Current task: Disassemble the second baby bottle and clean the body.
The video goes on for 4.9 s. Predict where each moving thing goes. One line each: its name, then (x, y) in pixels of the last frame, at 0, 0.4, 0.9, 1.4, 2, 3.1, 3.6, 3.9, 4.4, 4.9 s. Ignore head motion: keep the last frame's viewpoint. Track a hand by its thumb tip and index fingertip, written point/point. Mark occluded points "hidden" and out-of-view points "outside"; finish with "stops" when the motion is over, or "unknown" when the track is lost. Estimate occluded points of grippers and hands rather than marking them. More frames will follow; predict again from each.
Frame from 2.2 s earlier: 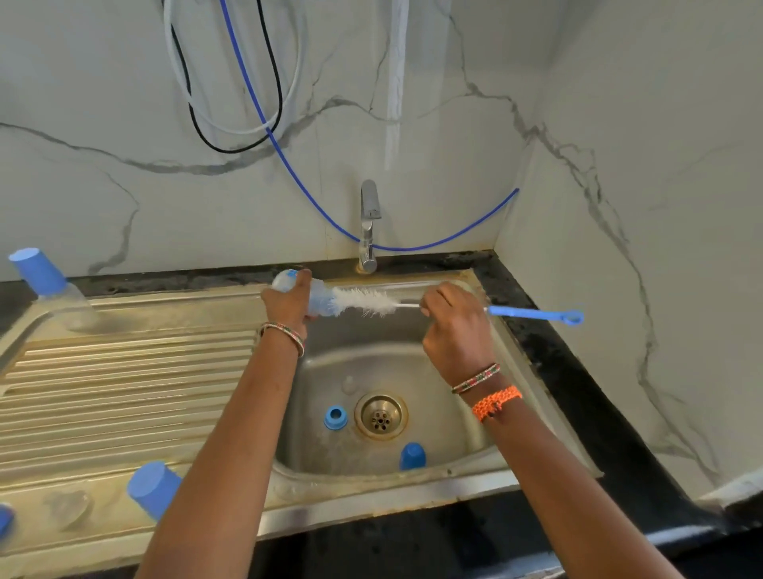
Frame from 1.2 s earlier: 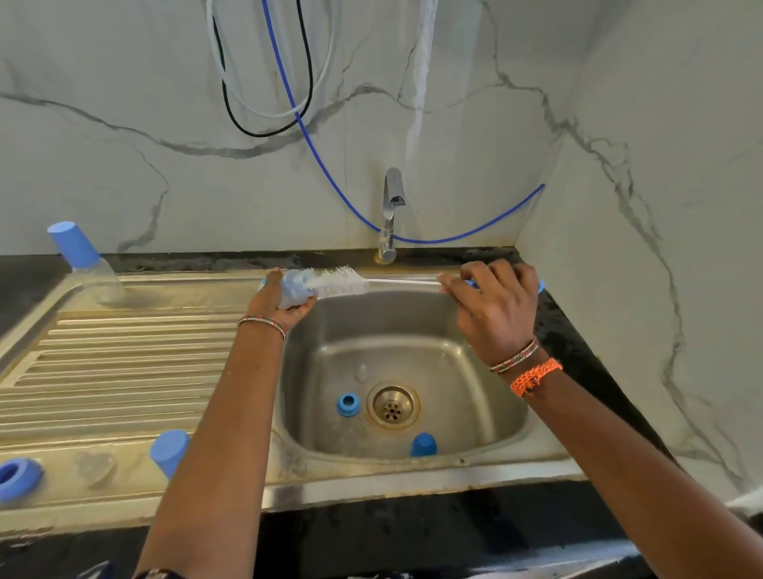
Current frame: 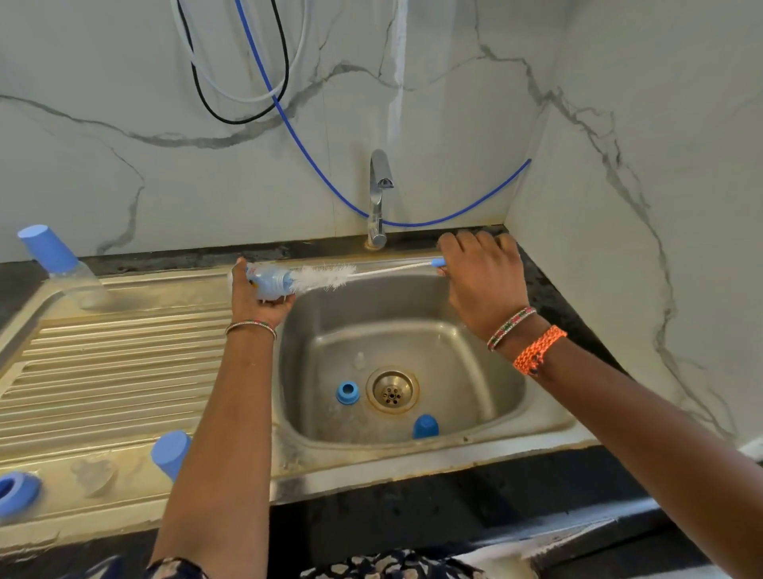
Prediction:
small clear baby bottle body: (263, 281) (270, 288) (266, 284) (272, 270) (260, 273) (240, 278) (249, 292) (247, 281) (244, 262) (227, 268)
blue and white bottle brush: (381, 271) (381, 295) (380, 307) (386, 291) (370, 321) (371, 288) (373, 305) (374, 336) (367, 302) (357, 286)
left hand: (252, 254)/(271, 263) (264, 265)/(280, 277) (253, 266)/(278, 269) (256, 255)/(277, 262) (231, 246)/(266, 246) (211, 274)/(235, 269) (231, 308)/(238, 296) unknown
right hand: (465, 278)/(456, 253) (437, 301)/(444, 313) (429, 310)/(436, 334) (442, 273)/(455, 296) (422, 332)/(425, 351) (440, 294)/(442, 302) (444, 323)/(441, 328) (438, 352)/(432, 363) (427, 319)/(417, 331) (424, 294)/(425, 294)

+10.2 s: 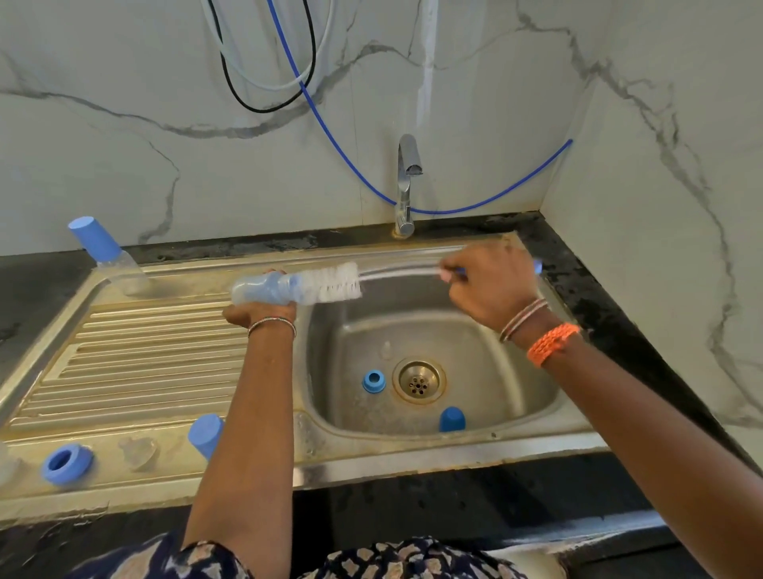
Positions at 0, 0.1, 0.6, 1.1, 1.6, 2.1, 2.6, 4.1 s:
small clear baby bottle body: (263, 290) (261, 291) (264, 270) (356, 254) (392, 276) (348, 266) (323, 256) (349, 251)
blue and white bottle brush: (391, 273) (405, 312) (501, 292) (388, 279) (415, 270) (405, 271) (409, 279) (418, 289)
left hand: (269, 270)/(265, 298) (232, 283)/(258, 280) (218, 255)/(248, 268) (320, 240)/(336, 246) (396, 272)/(393, 275) (363, 269)/(342, 264) (340, 263)/(315, 251) (347, 273)/(337, 240)
right hand: (452, 274)/(440, 279) (458, 309)/(457, 333) (556, 302)/(551, 324) (409, 299)/(397, 285) (431, 294)/(418, 289) (450, 314)/(427, 274) (469, 326)/(437, 280) (449, 319)/(433, 294)

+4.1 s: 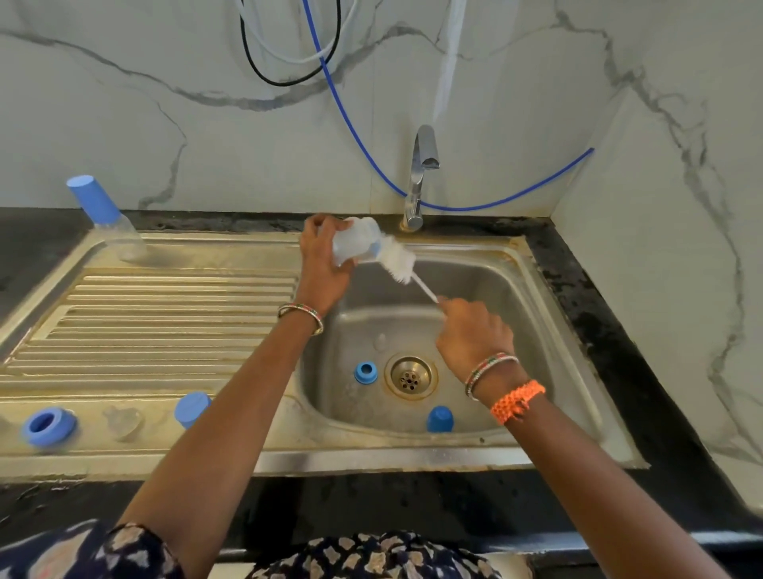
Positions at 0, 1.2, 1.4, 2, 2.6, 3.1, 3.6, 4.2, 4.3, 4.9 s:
small clear baby bottle body: (355, 240) (372, 261) (356, 248) (338, 274) (347, 259) (331, 250) (316, 243) (324, 225) (340, 232) (341, 252)
blue and white bottle brush: (422, 286) (404, 259) (407, 265) (409, 284) (396, 268) (399, 263) (429, 283) (400, 273) (405, 270) (399, 282)
left hand: (351, 262)/(344, 227) (365, 282)/(365, 249) (352, 271)/(345, 239) (334, 254)/(338, 264) (355, 251)/(339, 251) (322, 234)/(333, 247) (305, 236)/(328, 247) (312, 215)/(336, 228) (326, 217)/(346, 230) (338, 229)/(341, 243)
right hand: (451, 320)/(437, 293) (434, 289)/(420, 270) (440, 300)/(423, 265) (462, 337)/(436, 289) (444, 316)/(421, 270) (455, 317)/(429, 266) (484, 355)/(462, 306) (429, 309)/(407, 291) (432, 307)/(411, 289) (423, 315)/(405, 299)

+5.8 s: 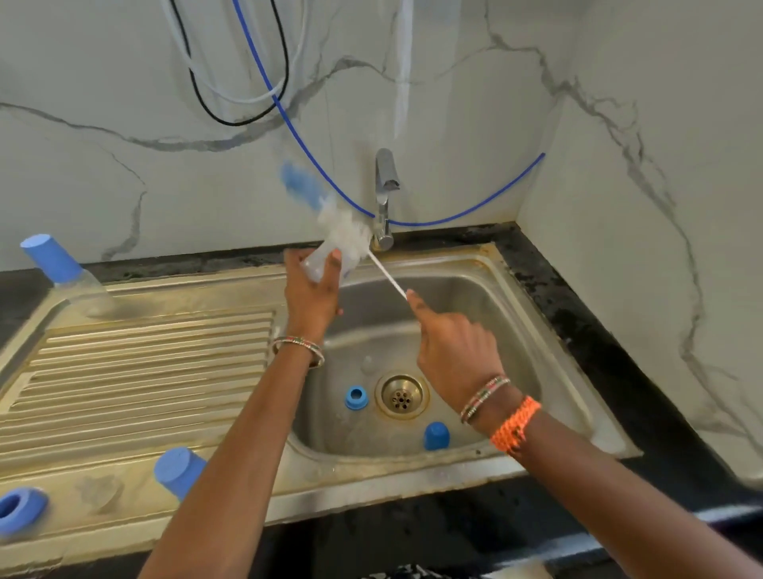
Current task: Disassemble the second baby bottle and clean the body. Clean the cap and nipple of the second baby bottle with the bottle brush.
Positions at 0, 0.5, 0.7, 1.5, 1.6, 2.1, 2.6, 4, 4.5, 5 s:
small clear baby bottle body: (330, 259) (321, 258) (357, 273) (359, 289) (354, 288) (422, 309) (501, 312) (358, 433) stops
blue and white bottle brush: (381, 269) (363, 266) (387, 262) (403, 298) (402, 296) (521, 314) (583, 330) (596, 335) (596, 335) (588, 322)
small blue bottle collar ring: (356, 398) (356, 398) (356, 398) (356, 398) (356, 398) (356, 398) (356, 398) (362, 370) (448, 339) (470, 322)
left hand: (335, 248)/(313, 252) (314, 235)/(314, 247) (356, 271)/(344, 266) (361, 302)/(351, 277) (358, 303)/(349, 277) (410, 304)/(420, 314) (488, 307)/(501, 319) (369, 378)/(357, 369) (451, 339)/(441, 345) (459, 306)/(466, 320)
right hand: (429, 327)/(409, 275) (418, 324)/(395, 270) (436, 309)/(413, 262) (449, 342)/(423, 300) (443, 339)/(420, 300) (567, 346)/(552, 319) (598, 355)/(605, 337) (396, 356)/(387, 361) (513, 366)/(500, 360) (603, 335)/(606, 332)

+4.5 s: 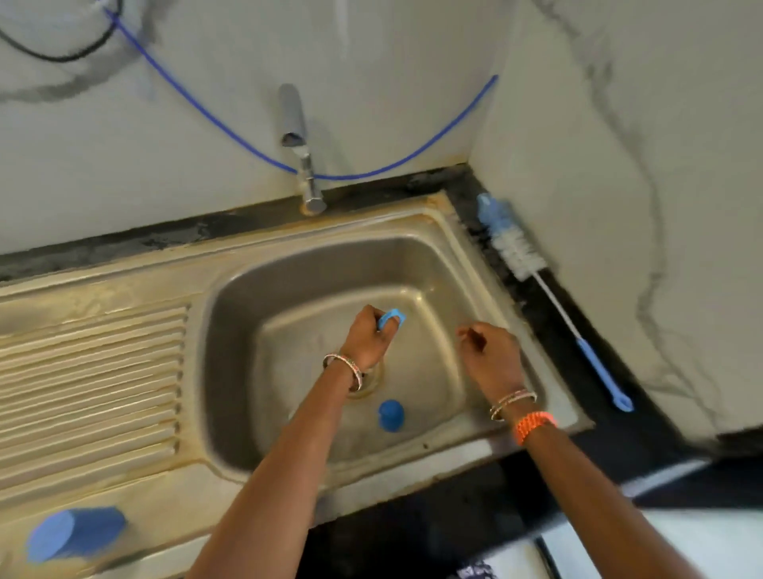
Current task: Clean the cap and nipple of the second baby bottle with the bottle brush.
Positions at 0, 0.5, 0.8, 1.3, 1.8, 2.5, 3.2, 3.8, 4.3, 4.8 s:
blue and white bottle brush: (550, 295) (542, 277) (496, 253) (379, 287) (367, 286) (352, 285) (348, 304) (344, 284) (351, 287) (336, 299)
small blue bottle collar ring: (390, 319) (407, 302) (348, 293) (193, 308) (209, 309) (195, 278) (210, 269) (187, 265) (174, 265) (180, 272)
left hand: (395, 315)/(385, 323) (396, 284)/(407, 297) (332, 275)/(358, 296) (173, 291)/(209, 314) (204, 285)/(219, 313) (180, 262)/(214, 285) (195, 238)/(213, 274) (176, 244)/(204, 269) (156, 242)/(185, 273) (174, 251)/(198, 274)
right hand: (462, 340)/(447, 337) (556, 296)/(560, 292) (521, 273)/(513, 273) (382, 303)/(391, 307) (382, 303)/(374, 308) (404, 295)/(434, 322) (416, 313)/(429, 347) (404, 297)/(419, 312) (403, 305)/(420, 311) (402, 330)/(410, 324)

